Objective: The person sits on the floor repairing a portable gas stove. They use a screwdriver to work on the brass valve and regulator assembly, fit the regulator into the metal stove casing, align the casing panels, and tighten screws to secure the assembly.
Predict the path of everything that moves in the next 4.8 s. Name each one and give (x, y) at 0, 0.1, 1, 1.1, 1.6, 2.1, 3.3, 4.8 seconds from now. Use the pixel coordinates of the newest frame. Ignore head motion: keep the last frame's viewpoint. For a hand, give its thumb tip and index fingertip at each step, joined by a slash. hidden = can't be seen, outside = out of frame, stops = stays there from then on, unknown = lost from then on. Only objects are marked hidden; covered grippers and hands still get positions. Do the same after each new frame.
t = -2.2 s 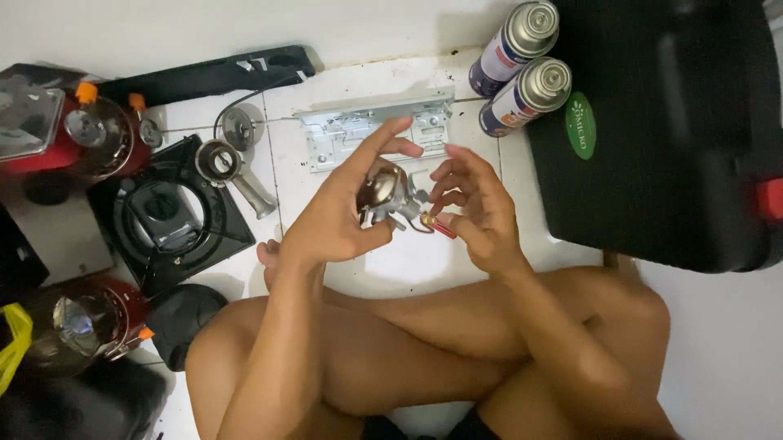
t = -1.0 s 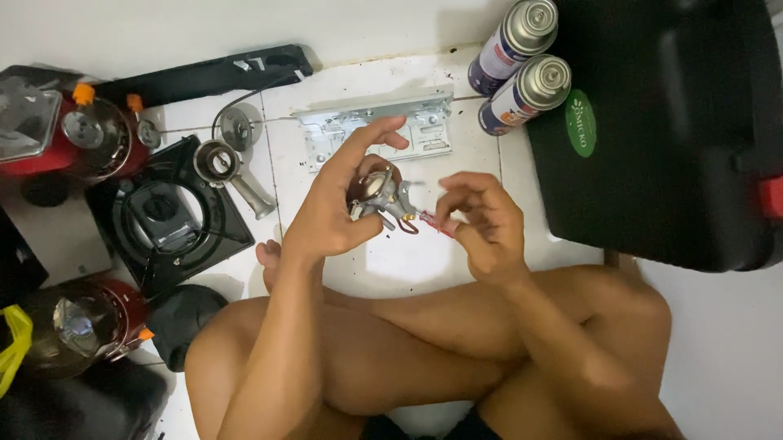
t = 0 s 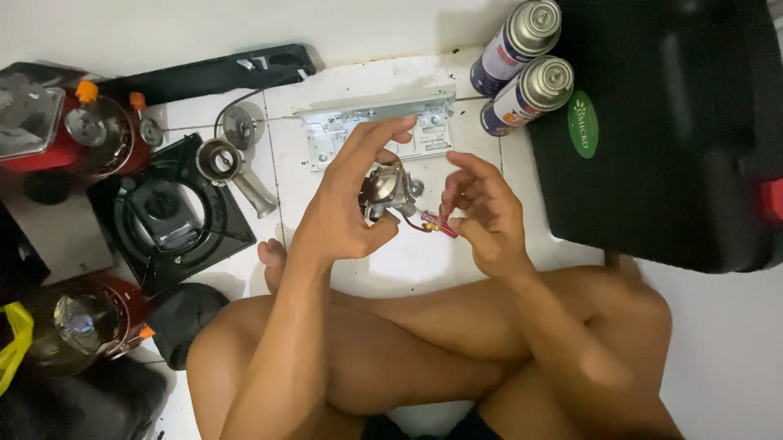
metal gas regulator valve with copper tube: (388, 189) (388, 189) (400, 191) (397, 192) (387, 182) (413, 178) (467, 189) (434, 179)
left hand: (383, 213)/(416, 116) (384, 216)/(418, 135) (389, 221)/(426, 144) (386, 217)/(421, 139) (380, 210)/(406, 131) (428, 175)/(416, 152) (414, 179)/(418, 168) (384, 167)/(394, 163)
right hand: (453, 222)/(451, 157) (455, 220)/(447, 169) (438, 208)/(429, 188) (437, 207)/(429, 186) (457, 200)/(452, 154) (416, 209)/(421, 185) (501, 179)/(466, 184) (457, 195)/(438, 143)

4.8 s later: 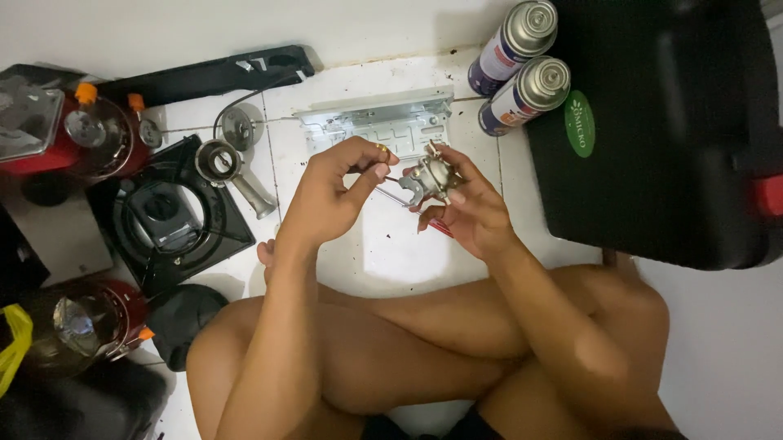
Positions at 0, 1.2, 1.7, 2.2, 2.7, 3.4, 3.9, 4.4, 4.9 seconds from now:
metal gas regulator valve with copper tube: (431, 178) (412, 190) (410, 197) (425, 178) (444, 174) (419, 171) (410, 174) (402, 172) (402, 170)
silver stamped metal bracket plate: (374, 128) (374, 124) (386, 136) (374, 129) (413, 139) (431, 155) (424, 157) (428, 156) (430, 153)
left hand: (381, 166)/(391, 162) (322, 153)/(286, 112) (322, 153)/(310, 141) (313, 130)/(311, 129) (371, 145)/(376, 145) (387, 144)/(376, 129) (383, 147)/(370, 133) (394, 152)/(383, 142) (394, 154)/(384, 149)
right hand: (454, 194)/(436, 143) (404, 209)/(409, 182) (404, 216)/(405, 186) (422, 187)/(420, 160) (448, 165)/(448, 162) (421, 184)/(426, 156) (412, 191)/(418, 158) (407, 200)/(415, 162) (418, 188)/(416, 161)

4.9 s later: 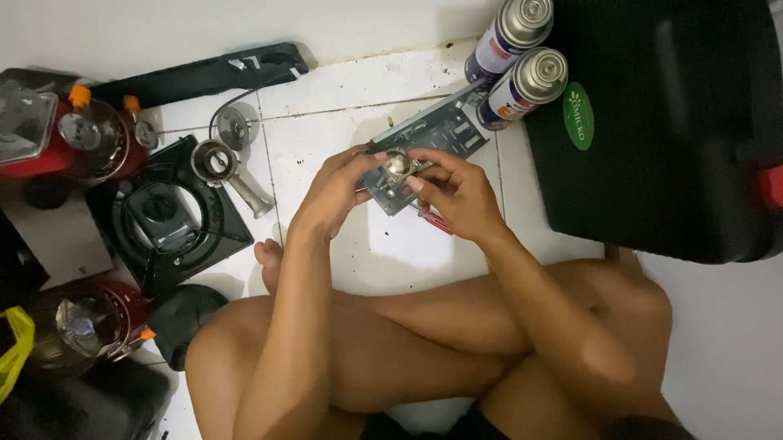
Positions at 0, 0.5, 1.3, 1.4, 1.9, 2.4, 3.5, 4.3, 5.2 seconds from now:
left hand: (388, 152)/(379, 147) (391, 151)/(375, 144) (393, 152)/(375, 143) (390, 153)/(374, 143) (389, 150)/(373, 143) (372, 138)/(378, 138) (395, 154)/(382, 145) stops

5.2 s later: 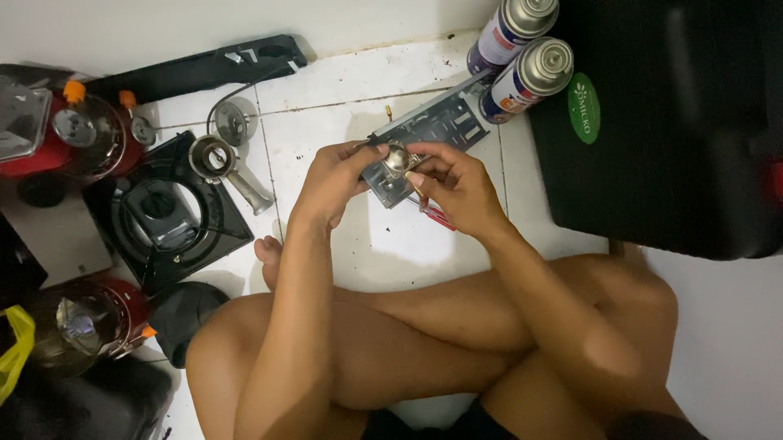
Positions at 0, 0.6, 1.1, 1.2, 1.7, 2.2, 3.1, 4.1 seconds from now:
metal gas regulator valve with copper tube: (396, 160) (396, 161) (392, 164) (390, 163) (392, 165) (395, 165) (436, 132) (410, 146)
silver stamped metal bracket plate: (426, 141) (425, 141) (423, 141) (423, 141) (425, 143) (426, 148) (421, 230) (412, 241)
left hand: (389, 147)/(380, 150) (390, 148)/(374, 139) (386, 153)/(368, 136) (387, 151)/(369, 136) (388, 150)/(371, 141) (392, 146)/(373, 143) (425, 181)/(404, 111) (410, 170)/(397, 138)
right hand: (416, 180)/(409, 151) (415, 183)/(409, 153) (408, 185)/(401, 150) (404, 189)/(394, 151) (399, 181)/(389, 149) (400, 179)/(397, 150) (432, 180)/(437, 141) (448, 167)/(425, 156)

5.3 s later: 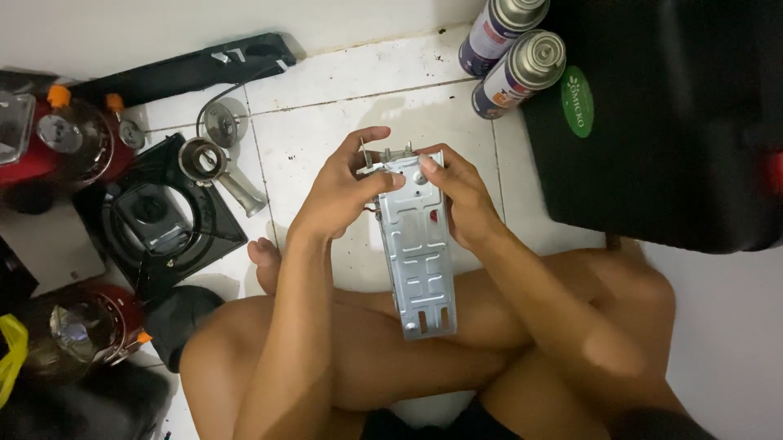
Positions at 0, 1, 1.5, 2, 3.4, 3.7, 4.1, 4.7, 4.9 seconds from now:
left hand: (399, 180)/(386, 137) (400, 200)/(387, 143) (401, 194)/(384, 146) (402, 197)/(387, 156) (410, 205)/(396, 179) (408, 201)/(393, 176) (407, 201)/(393, 175) (405, 201)/(388, 168) (404, 201)/(386, 167)
right hand: (426, 160)/(410, 161) (419, 175)/(411, 168) (421, 172)/(413, 169) (423, 176)/(413, 175) (427, 168)/(411, 178) (439, 163)/(415, 175) (450, 154)/(416, 171) stops

